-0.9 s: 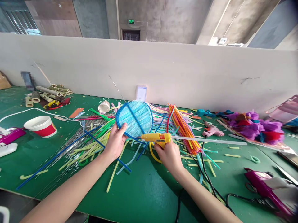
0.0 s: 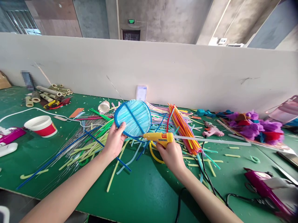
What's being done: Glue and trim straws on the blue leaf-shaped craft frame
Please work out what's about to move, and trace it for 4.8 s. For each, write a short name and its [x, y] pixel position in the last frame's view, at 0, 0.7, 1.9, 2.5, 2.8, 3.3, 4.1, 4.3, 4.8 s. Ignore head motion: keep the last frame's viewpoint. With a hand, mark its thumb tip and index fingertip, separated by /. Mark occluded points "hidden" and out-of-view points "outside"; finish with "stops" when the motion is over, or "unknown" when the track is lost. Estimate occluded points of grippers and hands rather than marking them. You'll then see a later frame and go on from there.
right hand: [159, 144]/[161, 143] [162, 142]/[164, 139] [161, 141]/[162, 134] [164, 142]/[162, 134] [164, 143]/[161, 134] [165, 144]/[162, 135] [167, 144]/[164, 133] [165, 142]/[164, 133] [163, 141]/[162, 133]

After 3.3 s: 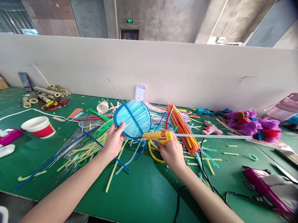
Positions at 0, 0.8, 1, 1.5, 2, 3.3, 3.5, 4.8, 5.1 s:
blue leaf-shaped craft frame: [132, 120] [131, 119] [132, 120] [132, 121] [133, 120] [131, 119] [131, 119] [131, 120] [122, 117]
yellow hot glue gun: [159, 137] [161, 136] [161, 136] [161, 136] [161, 136] [163, 134] [163, 135] [168, 132] [175, 121]
left hand: [126, 122]/[123, 116] [125, 122]/[123, 116] [126, 122]/[123, 117] [127, 123]/[124, 117] [126, 122]/[123, 117] [125, 122]/[123, 116] [125, 122]/[123, 116] [124, 122]/[122, 117] [115, 120]/[114, 116]
right hand: [163, 143]/[160, 134] [166, 143]/[162, 133] [163, 141]/[163, 132] [161, 140]/[161, 133] [164, 141]/[163, 132] [168, 141]/[165, 131] [168, 141]/[165, 131] [167, 136]/[169, 130] [175, 132]/[175, 122]

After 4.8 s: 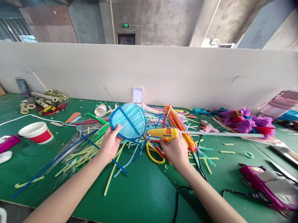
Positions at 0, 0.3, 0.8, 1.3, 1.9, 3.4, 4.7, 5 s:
blue leaf-shaped craft frame: [128, 122] [119, 119] [122, 121] [123, 122] [131, 123] [135, 124] [141, 126] [141, 127]
yellow hot glue gun: [164, 133] [171, 122] [158, 130] [152, 140] [153, 149] stops
left hand: [121, 125]/[120, 119] [112, 123]/[111, 119] [110, 124]/[113, 121] [111, 124]/[114, 122] [120, 127]/[122, 121] [129, 133]/[126, 121] [140, 145]/[140, 131] [140, 145]/[140, 131]
right hand: [164, 137]/[166, 131] [172, 133]/[171, 123] [167, 138]/[161, 128] [161, 145]/[155, 136] [152, 144]/[152, 139] [153, 139]/[154, 138] [161, 137]/[167, 130] [162, 136]/[166, 130]

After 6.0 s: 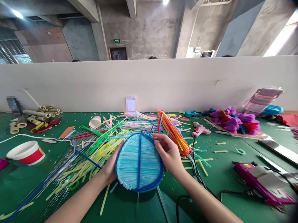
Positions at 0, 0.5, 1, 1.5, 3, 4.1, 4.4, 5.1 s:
blue leaf-shaped craft frame: [139, 162] [138, 174] [139, 175] [139, 175] [140, 176] [136, 174] stops
left hand: [123, 141]/[134, 147] [133, 152]/[135, 139] [135, 154]/[137, 140] [135, 154]/[137, 140] [137, 155]/[139, 149] [135, 151]/[135, 149] [135, 150]/[135, 149] [134, 149]/[134, 146]
right hand: [155, 141]/[152, 137] [148, 148]/[143, 145] [150, 149]/[139, 143] [150, 152]/[139, 144] [137, 142]/[142, 145] [138, 135]/[138, 144] [137, 141]/[137, 143] [138, 133]/[135, 138]

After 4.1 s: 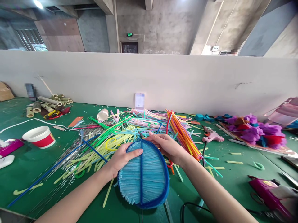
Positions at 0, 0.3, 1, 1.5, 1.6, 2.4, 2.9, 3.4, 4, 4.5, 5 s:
blue leaf-shaped craft frame: [142, 173] [142, 173] [142, 171] [141, 169] [141, 170] [142, 173] [143, 175] [142, 173] [140, 166] [141, 167] [135, 152]
left hand: [143, 149]/[142, 147] [143, 149]/[142, 147] [142, 147]/[141, 144] [140, 146]/[140, 143] [140, 146]/[140, 143] [142, 149]/[142, 144] [144, 150]/[143, 145] [142, 148]/[142, 145] [139, 143]/[139, 140] [139, 144]/[140, 142] [129, 134]/[129, 134]
right hand: [148, 133]/[145, 142] [146, 139]/[145, 142] [148, 131]/[143, 136] [145, 141]/[142, 139] [145, 141]/[142, 139] [141, 138]/[143, 146] [141, 141]/[146, 146] [143, 137]/[143, 145] [153, 130]/[150, 137] [144, 137]/[149, 146] [145, 144]/[144, 137]

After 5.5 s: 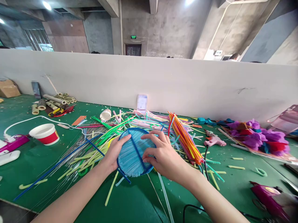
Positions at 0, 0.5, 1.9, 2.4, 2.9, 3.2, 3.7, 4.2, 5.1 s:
blue leaf-shaped craft frame: [136, 152] [134, 150] [125, 129] [123, 128] [126, 129] [131, 133] [134, 136] [135, 137] [136, 139]
yellow hot glue gun: hidden hidden [156, 148] [150, 153] stops
scissors with red and yellow handles: [170, 168] [170, 168] [164, 160] [180, 189] [173, 167] [170, 154] [164, 156] [160, 161] [159, 161]
left hand: [132, 135]/[133, 135] [130, 134]/[132, 135] [121, 131]/[121, 127] [119, 130]/[119, 126] [116, 127]/[119, 124] [119, 128]/[124, 125] [126, 132]/[128, 131] [127, 133]/[130, 132] [128, 133]/[131, 133]
right hand: [146, 157]/[144, 162] [146, 146]/[145, 149] [164, 156]/[168, 159] [208, 201]/[197, 194] unknown

